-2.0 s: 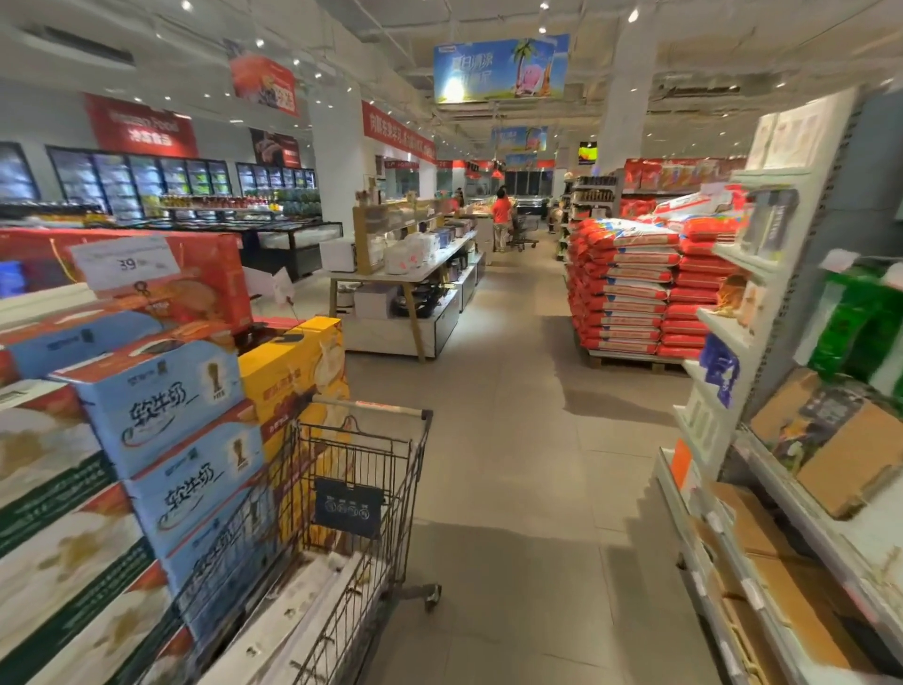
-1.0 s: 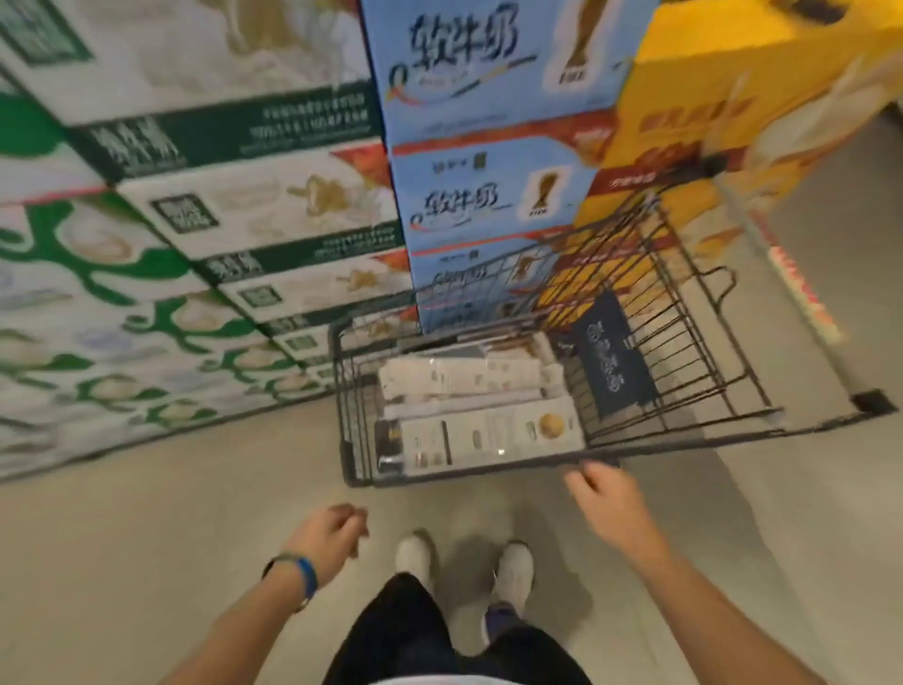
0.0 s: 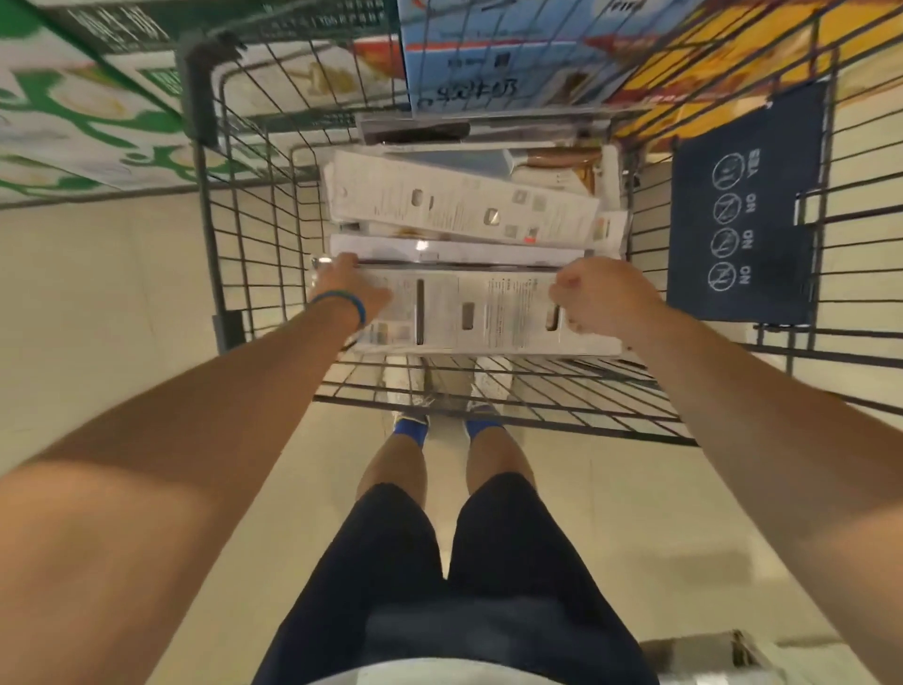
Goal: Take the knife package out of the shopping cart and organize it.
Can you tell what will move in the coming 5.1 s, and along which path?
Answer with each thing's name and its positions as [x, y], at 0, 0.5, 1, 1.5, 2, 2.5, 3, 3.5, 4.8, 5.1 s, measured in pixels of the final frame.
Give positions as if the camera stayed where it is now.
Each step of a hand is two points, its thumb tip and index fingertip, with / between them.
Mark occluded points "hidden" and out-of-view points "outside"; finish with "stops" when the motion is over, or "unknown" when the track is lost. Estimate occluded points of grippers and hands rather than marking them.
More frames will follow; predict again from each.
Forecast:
black cleaver package with gold seal: [468, 311] [451, 288] [447, 334] [510, 276] [455, 303] [443, 293] [440, 303] [447, 311] [434, 296] [448, 292]
left hand: [388, 294]/[367, 260] [419, 259]/[429, 228] [399, 324]/[428, 307] [378, 325]/[364, 285] [412, 354]/[404, 312] [412, 331]/[390, 308] [387, 361]/[366, 364] [427, 379]/[405, 411] [434, 344]/[418, 340] [416, 348]/[427, 268]
right hand: [554, 288]/[563, 307] [509, 307]/[526, 226] [531, 350]/[488, 324] [582, 302]/[582, 259] [520, 346]/[536, 277] [532, 335]/[566, 321] [526, 374]/[553, 367] [597, 333]/[598, 338] [491, 294]/[503, 235] [498, 336]/[501, 325]

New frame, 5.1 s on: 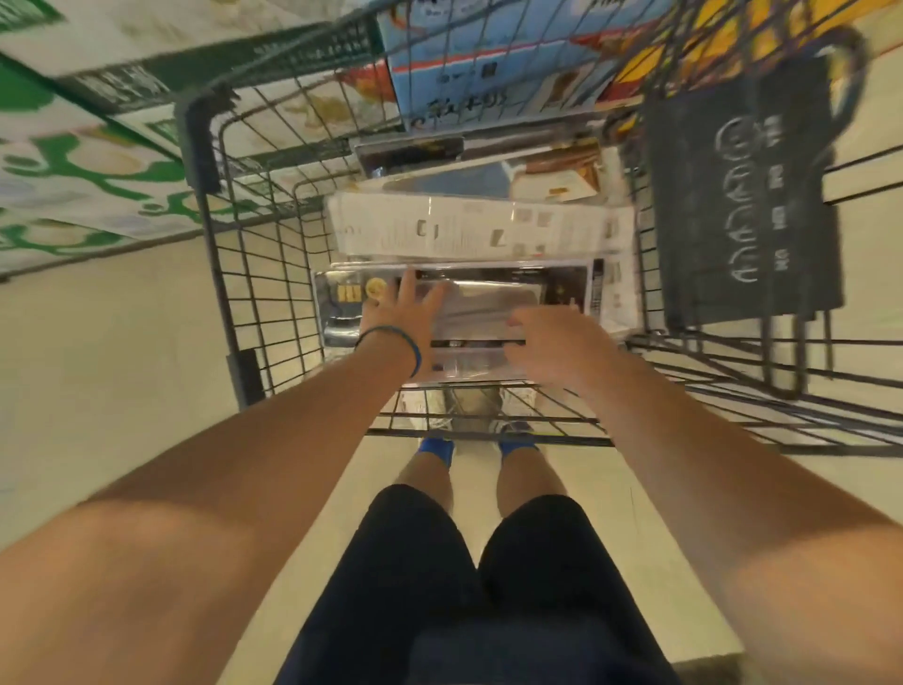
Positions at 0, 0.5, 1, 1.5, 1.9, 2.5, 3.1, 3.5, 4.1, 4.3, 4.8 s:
black cleaver package with gold seal: [459, 304] [458, 309] [463, 260] [472, 262] [464, 291] [454, 306] [575, 47] hidden [775, 121] [787, 135] [793, 157]
left hand: [433, 364]/[436, 283] [437, 327]/[424, 263] [427, 281]/[408, 263] [418, 288]/[409, 244] [423, 354]/[437, 273] [392, 346]/[402, 308] [409, 385]/[370, 314] [459, 394]/[451, 404] [447, 398]/[437, 404] [441, 392]/[436, 402] [445, 365]/[428, 343]
right hand: [514, 343]/[516, 332] [487, 359]/[499, 363] [483, 305]/[531, 331] [466, 290]/[467, 307] [497, 364]/[503, 359] [477, 305]/[473, 352] [467, 171]/[495, 149] unknown

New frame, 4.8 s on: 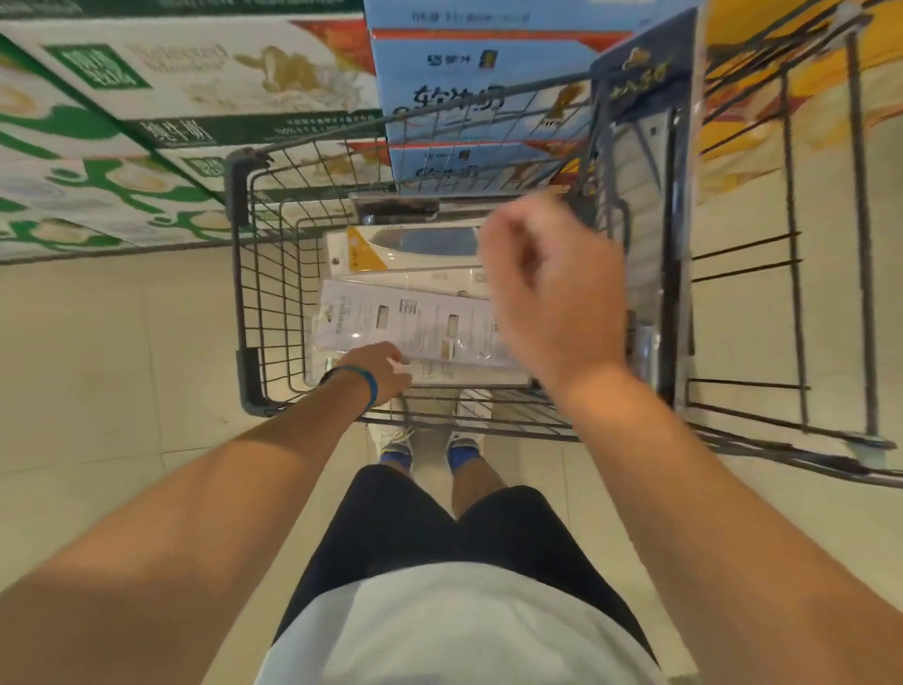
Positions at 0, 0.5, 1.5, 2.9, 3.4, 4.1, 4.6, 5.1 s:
yellow cleaver package: [416, 325] [438, 328] [422, 304] outside outside [691, 293] [691, 330] [691, 330]
black cleaver package with gold seal: hidden hidden hidden [445, 372] [445, 372] [445, 372] [445, 372] [430, 345]
left hand: [410, 375]/[397, 357] [397, 344]/[420, 299] [411, 277]/[389, 293] [655, 100]/[641, 120] [615, 317]/[592, 314] [607, 326]/[613, 348] [450, 350]/[447, 372] [381, 354]/[376, 311]
right hand: [493, 211]/[484, 236] [473, 367]/[475, 382] [445, 302]/[440, 321] [799, 106]/[823, 24] outside [701, 241]/[666, 267] [610, 229]/[573, 298] [451, 325]/[457, 336]

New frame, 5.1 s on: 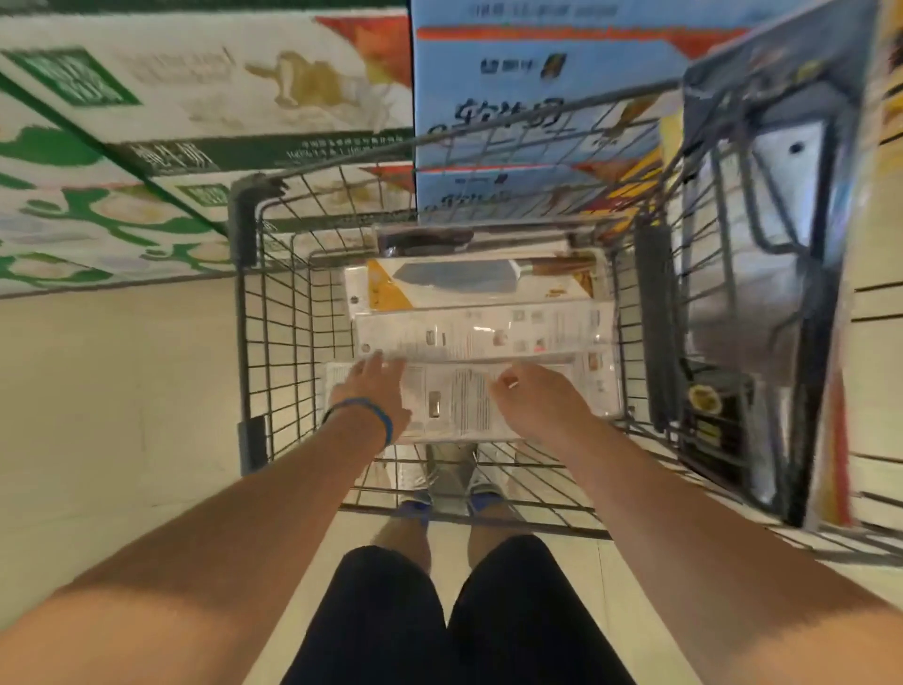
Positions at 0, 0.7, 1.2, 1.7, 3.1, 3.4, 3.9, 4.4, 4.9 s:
black cleaver package with gold seal: [762, 268] [762, 268] [762, 268] [762, 268] [762, 268] [762, 268] [771, 293] [756, 274] [760, 277]
yellow cleaver package: [835, 438] [835, 438] [835, 438] [835, 438] hidden hidden outside [859, 329] [844, 313]
black cleaver package with gold seal: [466, 400] [455, 386] [499, 310] [509, 277] hidden hidden hidden [895, 257] [882, 244]
left hand: [406, 408]/[399, 357] [397, 399]/[401, 359] [404, 298]/[355, 257] [505, 308]/[496, 303] unknown
right hand: [494, 379]/[498, 389] [468, 428]/[482, 358] [509, 334]/[514, 341] [515, 329]/[513, 313] unknown

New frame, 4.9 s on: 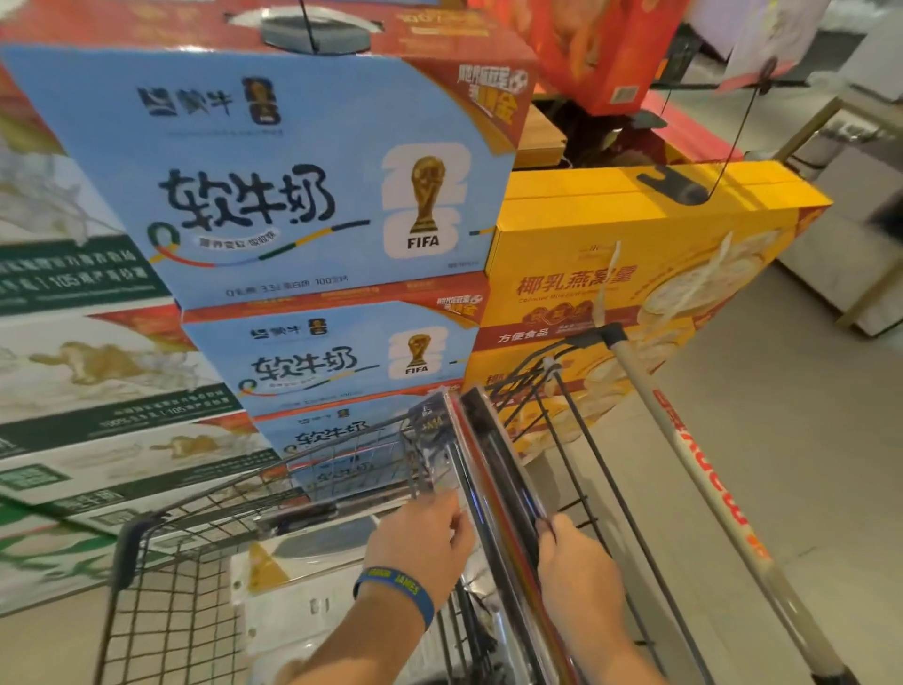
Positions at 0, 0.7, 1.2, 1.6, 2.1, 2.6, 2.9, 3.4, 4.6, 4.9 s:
black cleaver package with gold seal: [477, 523] [474, 545] [489, 541] stops
yellow cleaver package: [508, 544] [513, 564] [532, 588] stops
black cleaver package with gold seal: [519, 494] [539, 541] [568, 602] stops
white and yellow chef's knife package: [310, 607] [310, 607] [310, 607] [310, 607] [310, 607] [310, 607] [310, 607] [341, 639] [292, 593] [317, 592]
white-backed knife package with gold seal: [389, 655] [389, 655] [389, 655] [389, 655] [389, 655] [377, 662] [368, 647] [348, 606] hidden hidden
left hand: [465, 502]/[454, 525] [465, 503]/[451, 524] [372, 505]/[385, 534] outside outside [256, 677]/outside [245, 644]/outside [253, 661]/[246, 648] [211, 605]/[235, 606] [255, 601]/[276, 610]
right hand: [542, 522]/[539, 540] [557, 543]/[559, 562] [380, 520]/[370, 562] [337, 641]/[343, 632] outside/[365, 673] outside/[358, 619] outside/[356, 618] [362, 676]/[347, 587] [361, 584]/[372, 609] [348, 576]/[349, 585]

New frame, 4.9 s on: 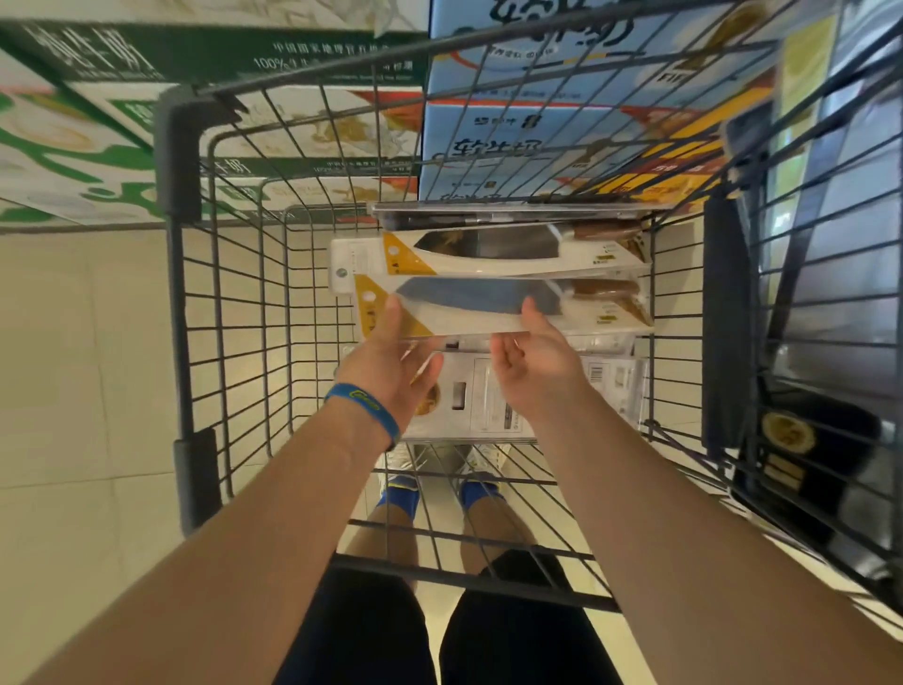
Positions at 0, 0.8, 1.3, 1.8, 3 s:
white and yellow chef's knife package: [501, 305] [516, 336] [472, 339] hidden hidden
dark cleaver package with gold characters: [511, 215] [517, 223] [484, 270] [481, 250] [564, 394]
left hand: [394, 291]/[417, 310] [393, 269]/[403, 256] [383, 353]/[411, 314] [405, 283]/[408, 266] [290, 555]/[299, 574]
right hand: [519, 295]/[512, 306] [564, 321]/[557, 319] [502, 246]/[485, 264] [537, 278]/[498, 306] [536, 407]/[536, 369]

